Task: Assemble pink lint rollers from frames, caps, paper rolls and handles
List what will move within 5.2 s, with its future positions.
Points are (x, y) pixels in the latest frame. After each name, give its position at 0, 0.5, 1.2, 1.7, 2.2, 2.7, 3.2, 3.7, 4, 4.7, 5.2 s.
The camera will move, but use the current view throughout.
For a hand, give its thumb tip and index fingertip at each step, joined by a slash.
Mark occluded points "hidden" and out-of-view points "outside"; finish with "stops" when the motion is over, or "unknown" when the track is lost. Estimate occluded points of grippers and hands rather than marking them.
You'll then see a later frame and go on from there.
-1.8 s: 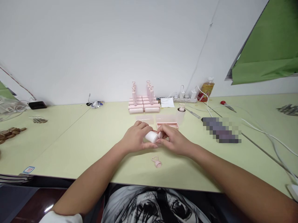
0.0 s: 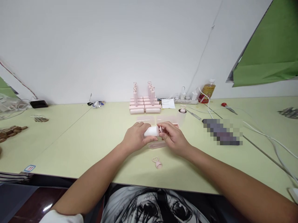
white paper roll with pink end caps: (150, 131) (150, 131) (139, 125) (139, 125) (139, 126) (142, 128) (143, 129) (144, 128) (144, 128) (146, 126) (141, 122)
pink roller frame: (158, 131) (157, 129) (144, 126) (144, 126) (145, 126) (147, 129) (148, 131) (149, 132) (150, 132) (151, 126) (144, 122)
translucent pink handle: (157, 146) (157, 146) (157, 146) (156, 149) (157, 141) (161, 133) (159, 133) (158, 135) (158, 136) (158, 135) (148, 131)
left hand: (158, 140)/(152, 129) (158, 137)/(150, 129) (140, 116)/(143, 126) (141, 116)/(146, 125) (143, 117)/(147, 126) (146, 119)/(147, 129) (148, 121)/(146, 128) (150, 126)/(147, 129) (153, 129)/(150, 128) (151, 130)/(148, 118) (145, 132)/(148, 131)
right hand: (160, 133)/(157, 126) (161, 132)/(155, 125) (157, 144)/(153, 138) (156, 149)/(155, 144) (158, 144)/(157, 142) (159, 136)/(159, 133) (158, 136)/(155, 134) (158, 135)/(154, 136) (157, 135)/(154, 137) (158, 131)/(158, 130) (161, 129)/(161, 132)

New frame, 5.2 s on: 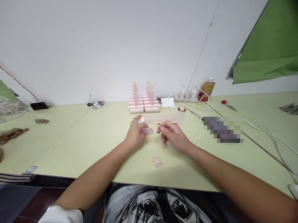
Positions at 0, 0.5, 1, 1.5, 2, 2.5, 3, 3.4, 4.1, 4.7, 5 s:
white paper roll with pink end caps: (141, 121) (138, 121) (138, 123) (138, 123) (133, 129) (127, 134) (124, 135) (123, 134) (122, 135) (123, 131) (128, 122)
pink roller frame: (143, 121) (141, 121) (140, 123) (140, 123) (139, 124) (132, 135) (128, 136) (127, 135) (127, 136) (128, 132) (132, 125)
pink handle cap with loop: (158, 162) (157, 150) (159, 132) (156, 133) (156, 136) (154, 141) (152, 142) (153, 143) (153, 144) (153, 142) (158, 136)
left hand: (145, 131)/(148, 130) (142, 129)/(145, 129) (139, 134)/(145, 130) (138, 134)/(143, 131) (143, 135)/(142, 134) (149, 142)/(148, 143) (147, 143)/(146, 144) (150, 144)/(146, 144) (150, 145)/(146, 145) (147, 140)/(146, 142) (153, 133)/(156, 131)
right hand: (160, 128)/(160, 132) (156, 153)/(154, 154) (158, 133)/(159, 130) (157, 134)/(159, 136) (156, 137)/(159, 142) (153, 143)/(156, 148) (152, 144)/(155, 150) (152, 145)/(155, 151) (152, 146)/(155, 152) (149, 145)/(157, 151) (156, 133)/(158, 141)

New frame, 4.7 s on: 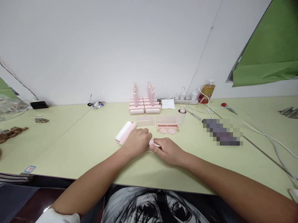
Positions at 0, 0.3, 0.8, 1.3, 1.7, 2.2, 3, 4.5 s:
white paper roll with pink end caps: (123, 131) (128, 123) (168, 92) (138, 116) (140, 116) (140, 116) (141, 115) hidden
pink roller frame: (128, 133) (133, 126) (168, 99) (143, 120) (144, 119) (144, 120) (146, 118) (137, 114)
translucent pink handle: hidden hidden (168, 113) (152, 129) (153, 129) (152, 129) (153, 128) (135, 105)
pink handle cap with loop: (153, 144) (159, 137) (168, 126) (161, 138) (161, 138) (161, 138) (161, 137) (134, 94)
clear roller cover: (145, 121) (146, 121) (148, 121) (133, 109) (135, 109) (137, 112) (140, 114) (138, 117)
left hand: (147, 142)/(146, 143) (153, 134)/(156, 133) (146, 126)/(146, 115) (132, 109)/(132, 108) (134, 111)/(135, 108) (135, 111)/(135, 109) (143, 122)/(143, 111) (135, 115)/(134, 112)
right hand: (149, 147)/(157, 152) (156, 135)/(158, 143) (163, 128)/(162, 127) (157, 143)/(157, 141) (158, 144)/(158, 141) (157, 143)/(158, 141) (156, 141)/(154, 137) (154, 144)/(150, 142)

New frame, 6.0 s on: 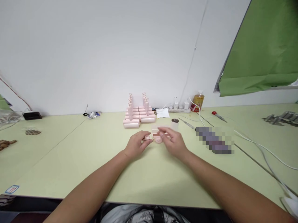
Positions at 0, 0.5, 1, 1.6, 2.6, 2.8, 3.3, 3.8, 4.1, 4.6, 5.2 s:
pink handle cap with loop: (149, 138) (149, 145) (149, 145) (149, 146) (148, 146) (144, 147) hidden hidden hidden hidden hidden
translucent pink handle: hidden hidden (177, 119) hidden hidden hidden hidden hidden (186, 126) stops
white paper roll: (175, 125) (175, 124) (175, 128) (171, 132) (175, 140) (175, 140) (175, 140) (175, 140) (175, 140) (174, 140) (172, 137)
round pink end cap: (158, 139) (158, 139) (158, 139) (158, 139) (158, 139) (158, 139) (158, 139) (152, 144) (151, 145) (149, 147) (148, 149)
left hand: (151, 140)/(151, 135) (152, 150)/(150, 148) (152, 150)/(150, 148) (151, 150)/(151, 149) (152, 151)/(150, 149) (149, 150)/(143, 150) (144, 148)/(139, 146) (151, 145)/(152, 143) (153, 149)/(151, 150) (150, 152)/(148, 154) (148, 152)/(149, 149)
right hand: (160, 133)/(157, 129) (169, 126)/(170, 122) (180, 120)/(173, 112) (171, 124)/(166, 121) (185, 134)/(184, 136) (184, 136)/(186, 139) (185, 124)/(183, 122) (183, 132)/(179, 131) (182, 134)/(179, 135) (174, 140)/(173, 134) (174, 142)/(174, 139)

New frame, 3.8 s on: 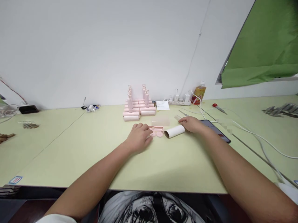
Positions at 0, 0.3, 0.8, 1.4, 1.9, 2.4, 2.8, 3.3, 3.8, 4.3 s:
white paper roll: (175, 131) (175, 131) (174, 132) (172, 129) (168, 134) (164, 139) (162, 138) stops
round pink end cap: (153, 134) (152, 136) (150, 137) (149, 140) (148, 144) (150, 138) (149, 134) stops
left hand: (151, 137)/(152, 134) (153, 140)/(151, 141) (150, 143)/(148, 145) (148, 143)/(149, 140) (150, 147)/(148, 144) (151, 143)/(150, 144) (152, 139)/(152, 133) (153, 137)/(154, 128) (151, 134)/(154, 129) (150, 133)/(154, 129)
right hand: (182, 124)/(178, 123) (181, 126)/(179, 127) (174, 131)/(173, 126) (174, 133)/(173, 131) (170, 138)/(170, 136) (167, 143)/(167, 141) (164, 141)/(164, 140) (162, 138)/(161, 138) stops

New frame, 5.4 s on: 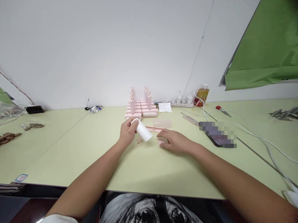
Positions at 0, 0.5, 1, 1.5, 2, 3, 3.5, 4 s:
white paper roll: (143, 131) (143, 129) (146, 131) (149, 130) (150, 132) (149, 127) (151, 128) (149, 130)
round pink end cap: (135, 123) (135, 122) (138, 123) (140, 124) (143, 126) (139, 123) stops
round pink end cap: (161, 142) (162, 142) (163, 143) (156, 141) (157, 140) (159, 132) (161, 132) (158, 137)
left hand: (138, 120)/(140, 120) (137, 120)/(140, 121) (141, 122)/(141, 122) (144, 124)/(141, 122) (148, 129)/(145, 124) (145, 121)/(142, 121) (146, 124)/(143, 121) (143, 121)/(144, 121)
right hand: (161, 144)/(157, 140) (164, 146)/(160, 146) (160, 141)/(157, 136) (162, 127)/(154, 131) (164, 125)/(156, 129) (160, 132)/(157, 129) (159, 131)/(158, 127) (155, 137)/(153, 130)

